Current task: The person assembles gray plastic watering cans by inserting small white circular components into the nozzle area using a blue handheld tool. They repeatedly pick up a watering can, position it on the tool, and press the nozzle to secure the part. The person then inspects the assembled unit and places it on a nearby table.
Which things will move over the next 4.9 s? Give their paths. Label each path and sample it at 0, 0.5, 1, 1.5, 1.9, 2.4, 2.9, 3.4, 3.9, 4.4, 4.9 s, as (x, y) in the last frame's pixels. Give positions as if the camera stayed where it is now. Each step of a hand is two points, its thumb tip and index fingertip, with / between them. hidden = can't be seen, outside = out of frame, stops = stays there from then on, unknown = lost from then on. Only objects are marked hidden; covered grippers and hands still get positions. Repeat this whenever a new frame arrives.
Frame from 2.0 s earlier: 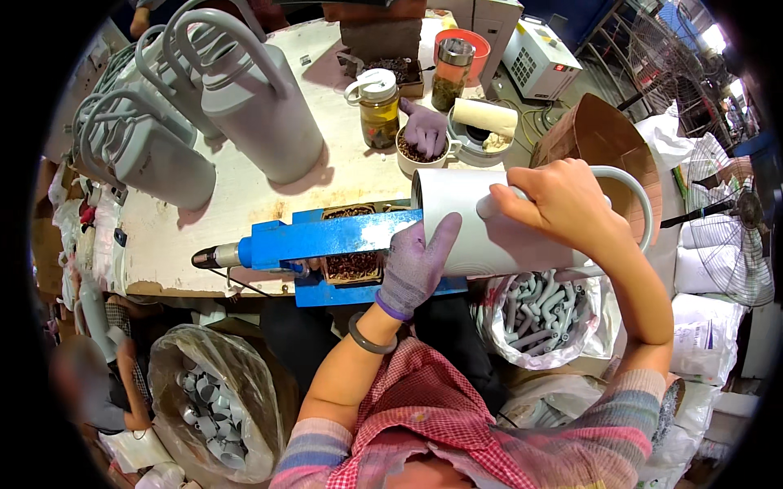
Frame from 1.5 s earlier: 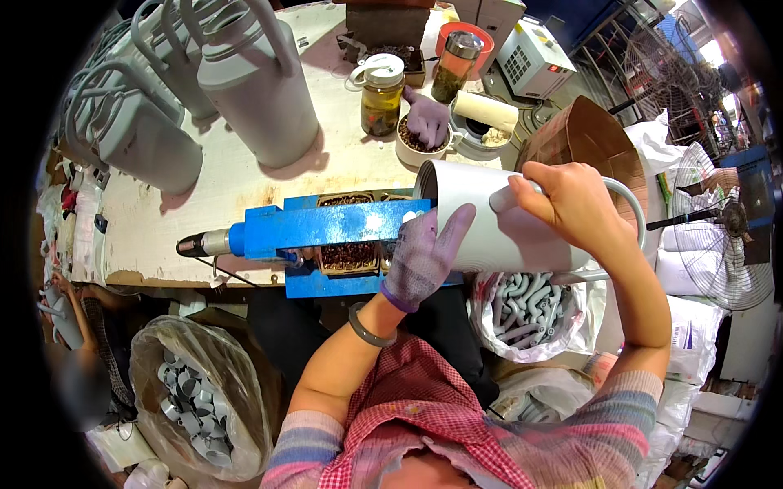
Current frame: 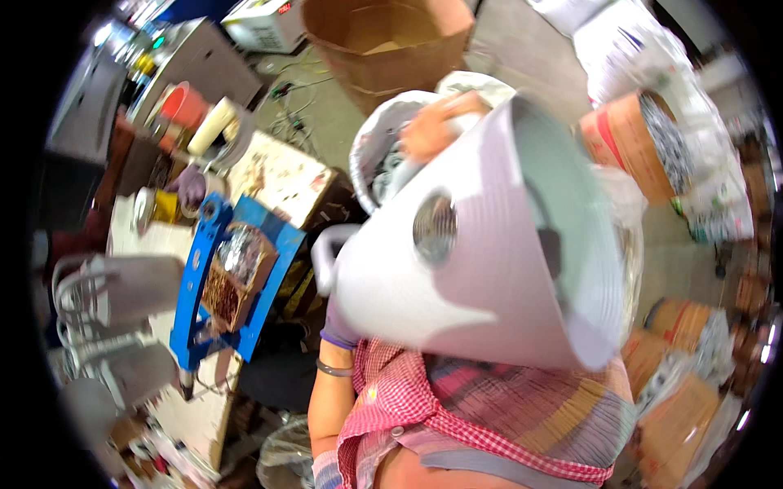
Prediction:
gray plastic jug body: (471, 251) (388, 319) (340, 297) (294, 336) (312, 377) (312, 391) (306, 396) (266, 473) outside (170, 467) (153, 465)
gray plastic jug body: (135, 373) (135, 373) (135, 373) (135, 373) (135, 373) (135, 373) (135, 373) (135, 373) (135, 373) (133, 389) (117, 392)
round gray base cap: hidden hidden (518, 242) (502, 282) (409, 321) (276, 371) (266, 368) (235, 411) (236, 426) (196, 449) (174, 455)
left hand: (364, 286)/(358, 258) (301, 359)/(294, 346) (260, 362)/(252, 353) (254, 415)/(237, 404) (295, 467)/(291, 453) (312, 455)/(299, 447) outside/(283, 476) outside unknown
right hand: (445, 162)/(428, 174) (510, 280)/(520, 266) (498, 239)/(508, 230) (526, 245)/(503, 244) (444, 322)/(417, 300) (352, 379)/(288, 333) (345, 391)/(302, 343) (196, 364)/(194, 363) (216, 421)/(226, 410) (118, 391)/(102, 378) (94, 373)/(77, 353)

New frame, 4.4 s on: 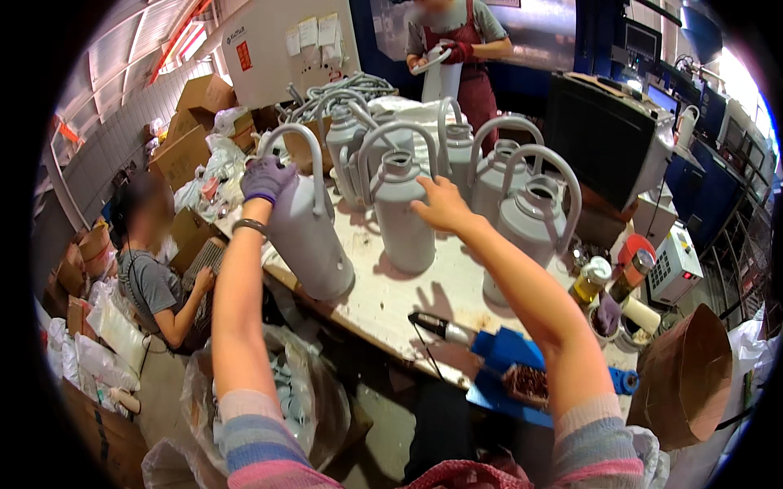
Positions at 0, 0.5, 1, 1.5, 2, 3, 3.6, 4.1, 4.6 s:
gray plastic jug body: (303, 232) (323, 223) (335, 322) stops
gray plastic jug body: (404, 215) (422, 207) (642, 389) (688, 440) (664, 428) (633, 438) (631, 437) (635, 441) (632, 445)
round gray base cap: (330, 285) (340, 267) (395, 333) (395, 333) hidden hidden hidden hidden hidden
left hand: (302, 166)/(284, 167) (319, 196)/(308, 181) (517, 410)/(527, 398) (533, 377)/(529, 368) (532, 375)/(522, 370) (635, 375)/(633, 368) (595, 379)/(607, 351) (578, 382)/(586, 372) (634, 380)/(642, 370)
right hand: (418, 204)/(426, 177) (481, 200)/(502, 175) (710, 433)/(720, 401) outside/(676, 484) (670, 488)/(673, 475) outside/(659, 483) outside/(661, 481) stops

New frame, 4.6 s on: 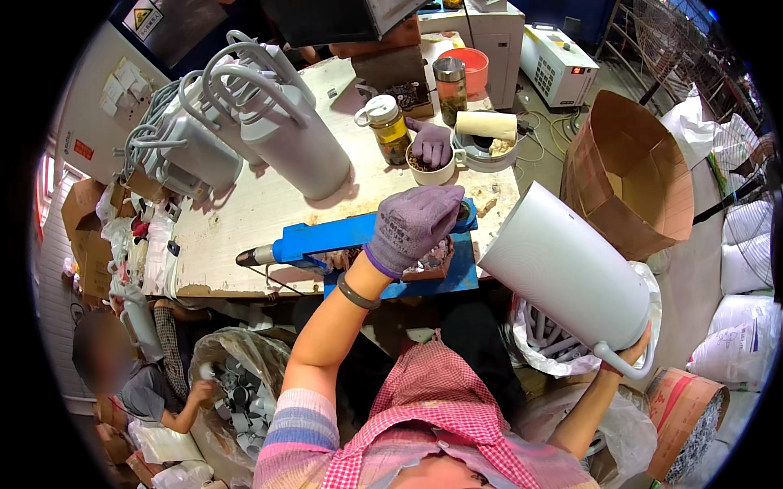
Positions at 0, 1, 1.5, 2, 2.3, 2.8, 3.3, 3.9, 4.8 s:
gray plastic jug body: (568, 269) (412, 218) (404, 221) (412, 227) (400, 225) (395, 220) (401, 221) (397, 223) (382, 226)
curved gray side handle: hidden hidden hidden hidden (541, 307) (591, 304) (627, 250) (369, 133) (367, 174)
left hand: (456, 208)/(460, 191) (318, 239)/(332, 238) (319, 241)/(327, 239) (311, 238)/(314, 229) (305, 241)/(306, 231) (309, 234)/(310, 226) (334, 231)/(333, 223) (337, 229)/(339, 225) (339, 235)/(339, 228)
right hand: (652, 323)/(640, 306) (536, 200)/(529, 181) (523, 208)/(517, 189) (553, 306)/(556, 306) (538, 310)/(543, 304) (589, 311)/(600, 306) (625, 264)/(630, 242) (376, 145)/(383, 129) (373, 188)/(374, 162)

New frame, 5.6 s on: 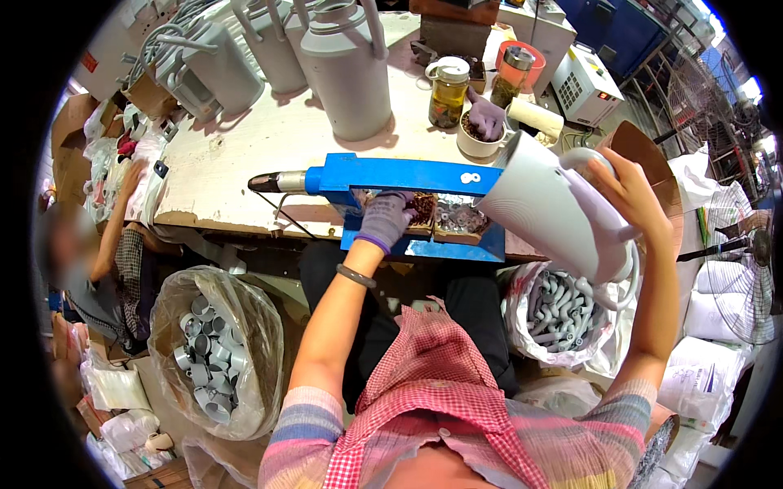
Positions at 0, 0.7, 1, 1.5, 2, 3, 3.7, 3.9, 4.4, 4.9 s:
gray plastic jug body: (557, 214) (584, 237) (581, 236) (583, 236) (577, 247) (574, 195) (551, 196) (549, 194) (543, 192) (544, 190)
curved gray side handle: (590, 161) (628, 225) (622, 227) (624, 227) (623, 236) (594, 157) (564, 159) (562, 163) (561, 169) (564, 172)
left hand: (413, 213)/(408, 198) (473, 200)/(473, 194) (536, 181)/(531, 169) (465, 200)/(468, 163) (459, 176)/(455, 166) (499, 171)/(499, 153) (498, 176)/(484, 205) (502, 177)/(494, 203) (507, 183)/(501, 200) (510, 179)/(504, 197)
right hand: (594, 164)/(595, 166) (630, 232)/(628, 231) (623, 234)/(624, 233) (625, 234)/(625, 232) (626, 244)/(626, 242) (595, 159)/(598, 168) (557, 147)/(574, 169) (557, 155)/(575, 175) (557, 162)/(578, 178) (559, 165)/(580, 180)

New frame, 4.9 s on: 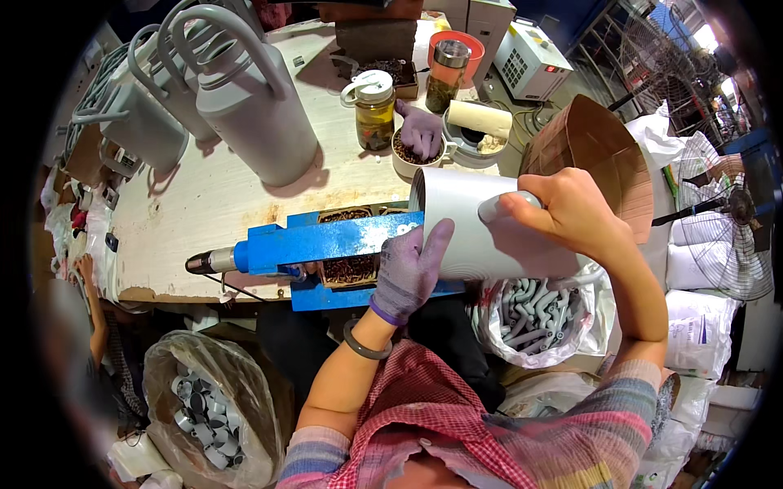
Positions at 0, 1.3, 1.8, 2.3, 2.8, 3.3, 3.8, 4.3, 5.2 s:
gray plastic jug body: (492, 227) (575, 400) (434, 375) (417, 314) (413, 350) (374, 373) (333, 404) (316, 348) (281, 398)
curved gray side handle: (514, 203) (629, 334) (485, 299) (424, 217) (414, 260) (336, 280) (256, 272) (254, 289) (207, 360)
round gray base cap: hidden hidden hidden (505, 475) (554, 372) (509, 423) (464, 377) (409, 301) (379, 282)
left hand: (449, 222)/(448, 236) (478, 374)/(490, 363) (376, 313)/(395, 312) (319, 317)/(349, 306) (308, 355)/(316, 331) (230, 378)/(256, 358) (207, 418)/(201, 393) (210, 409)/(218, 390) (223, 453)/(215, 441)
right hand: (507, 201)/(535, 205) (659, 344)/(639, 352) (557, 394)/(561, 387) (518, 468)/(513, 478) (529, 416)/(565, 379) (499, 463)/(510, 437) (503, 364)/(452, 294) (469, 327)/(414, 266) (412, 316)/(390, 291)

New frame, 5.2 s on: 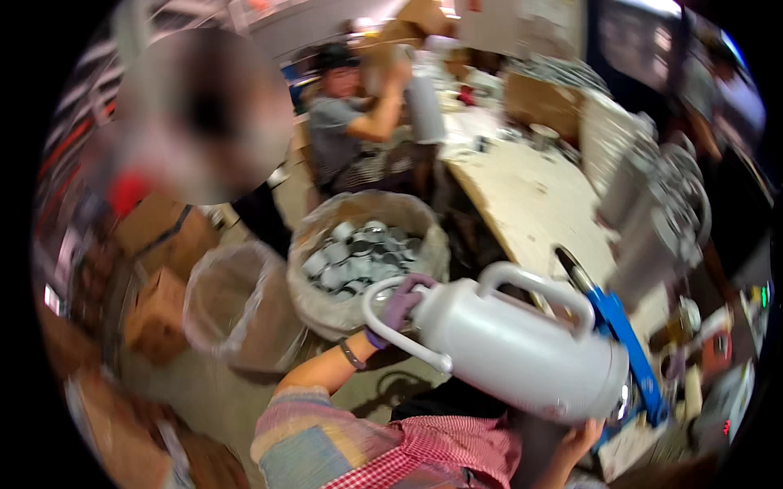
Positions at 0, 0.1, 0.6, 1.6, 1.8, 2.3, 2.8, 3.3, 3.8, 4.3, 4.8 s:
gray plastic jug body: (514, 348) (510, 348) (485, 359) (521, 372) (539, 392) (474, 399) (448, 408) (450, 411) (497, 441) (503, 420) (472, 390)
curved gray side handle: (538, 284) (536, 287) (498, 317) (506, 437) (512, 443) (441, 419) (394, 421) (416, 405) (517, 433) (504, 401) (459, 334)
round gray base cap: (609, 385) (603, 383) (571, 374) (597, 331) (621, 372) (545, 381) (533, 412) (516, 422) (574, 472) (610, 450) (570, 428)
left hand: (426, 295)/(437, 288) (417, 296)/(427, 289) (401, 319)/(409, 311) (535, 316)/(546, 273) (425, 318)/(437, 307) (491, 364)/(495, 320) (444, 425)/(480, 378) (519, 385)/(507, 384) (417, 367)/(429, 348) (425, 368)/(436, 359) (404, 350)/(408, 333)
right hand: (597, 416)/(600, 396) (601, 408)/(599, 390) (566, 391)/(566, 381) (644, 344)/(607, 345) (654, 389)/(622, 381) (541, 400)/(556, 394) (558, 428)/(546, 416) (484, 452)/(523, 422) (546, 488)/(571, 480) (597, 471)/(599, 461) (522, 465)/(575, 428)

